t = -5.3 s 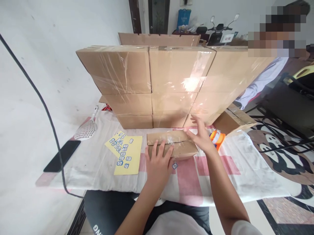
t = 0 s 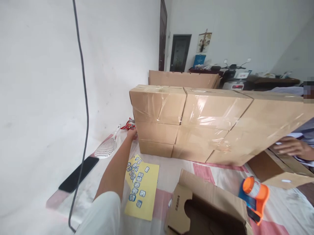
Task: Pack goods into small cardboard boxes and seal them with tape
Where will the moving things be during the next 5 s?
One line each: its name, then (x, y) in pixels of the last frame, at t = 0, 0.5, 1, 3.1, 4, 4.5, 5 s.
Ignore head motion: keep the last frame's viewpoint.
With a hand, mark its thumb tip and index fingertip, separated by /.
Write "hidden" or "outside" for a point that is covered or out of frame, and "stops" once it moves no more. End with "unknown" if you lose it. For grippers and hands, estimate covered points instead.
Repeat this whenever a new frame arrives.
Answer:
cardboard box with printed flap: (209, 209) (205, 229) outside outside outside outside outside
red and yellow rice cracker bag: hidden (103, 124) (214, 227) (205, 231) stops

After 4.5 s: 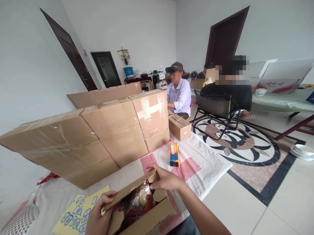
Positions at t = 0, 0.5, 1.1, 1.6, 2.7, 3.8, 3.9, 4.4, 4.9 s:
orange and blue tape dispenser: (174, 155) (174, 155) (174, 155) (174, 155) (168, 149) (170, 146) (171, 146) (171, 151) (176, 142)
cardboard box with printed flap: (140, 208) (140, 205) (140, 212) (135, 215) (136, 178) (130, 178) stops
strip of clear tape: hidden hidden hidden hidden hidden hidden hidden (172, 166) (177, 171)
left hand: (115, 200)/(110, 206) (114, 203)/(110, 204) (101, 225)/(109, 209) (108, 230)/(105, 206) (141, 186)/(140, 174) (173, 164)/(173, 162) (173, 164)/(172, 162) (175, 168)/(176, 170) (177, 167)/(178, 168)
right hand: (151, 192)/(146, 171) (153, 179)/(153, 178) (155, 178)/(151, 177) (158, 179)/(150, 181) (169, 146)/(171, 152) (174, 148)/(174, 152) (174, 148)/(174, 152) (172, 143)/(176, 150) (176, 138)/(178, 145)

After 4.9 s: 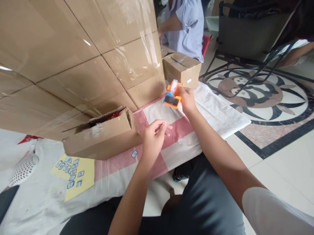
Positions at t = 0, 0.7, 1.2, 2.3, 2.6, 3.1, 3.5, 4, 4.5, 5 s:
orange and blue tape dispenser: (173, 95) (163, 103) stops
cardboard box with printed flap: (103, 135) (103, 135) (103, 135) (108, 138) (111, 137) (111, 135) (111, 136) (110, 138) (109, 137) (106, 144)
strip of clear tape: (167, 131) (90, 158) (35, 191) (76, 137) (82, 136) (93, 130) (89, 132) (90, 133) (92, 141) (92, 141)
left hand: (166, 125)/(169, 127) (126, 143)/(132, 146) (108, 148)/(121, 150) (107, 145)/(104, 129) (108, 145)/(109, 133) (109, 145)/(111, 135) (108, 145)/(112, 135) (109, 145)/(112, 135) (113, 156)/(117, 147) (75, 165)/(78, 169)
right hand: (173, 88)/(175, 98) (118, 149)/(123, 141) (88, 154)/(107, 156) (104, 127)/(105, 125) (107, 127)/(109, 123) (105, 125)/(117, 117) (103, 116)/(116, 118) (106, 120)/(116, 119) (119, 108)/(119, 108) (135, 151)/(126, 112)

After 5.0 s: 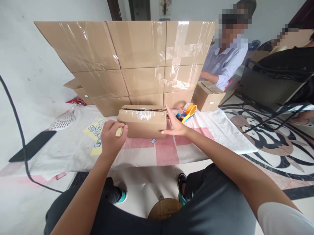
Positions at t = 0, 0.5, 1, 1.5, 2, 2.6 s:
cardboard box with printed flap: (143, 122) (143, 120) (235, 121) hidden hidden hidden
yellow sticker sheets: (97, 134) (97, 134) (97, 134) (97, 134) (100, 132) (103, 130)
left hand: (124, 126)/(124, 129) (129, 125)/(115, 112) (152, 130)/(148, 118) (139, 130)/(137, 123) unknown
right hand: (162, 135)/(165, 105) (161, 129)/(167, 100) (238, 131)/(286, 119) (197, 118)/(211, 107) (187, 123)/(187, 118) (180, 132)/(180, 129)

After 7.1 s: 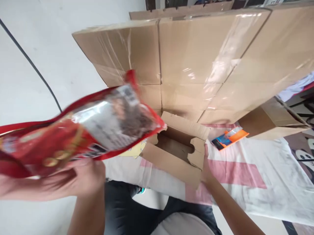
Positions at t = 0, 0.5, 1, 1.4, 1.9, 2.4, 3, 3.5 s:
orange and blue tape dispenser: (229, 137) (229, 137) (229, 137) (229, 137) (229, 137) (233, 156) (233, 164) (275, 171)
small cardboard box with notched flaps: hidden (182, 148) (181, 148) (181, 161) (177, 153) (182, 156) stops
strip of clear tape: hidden hidden hidden hidden hidden hidden (225, 194) (189, 180)

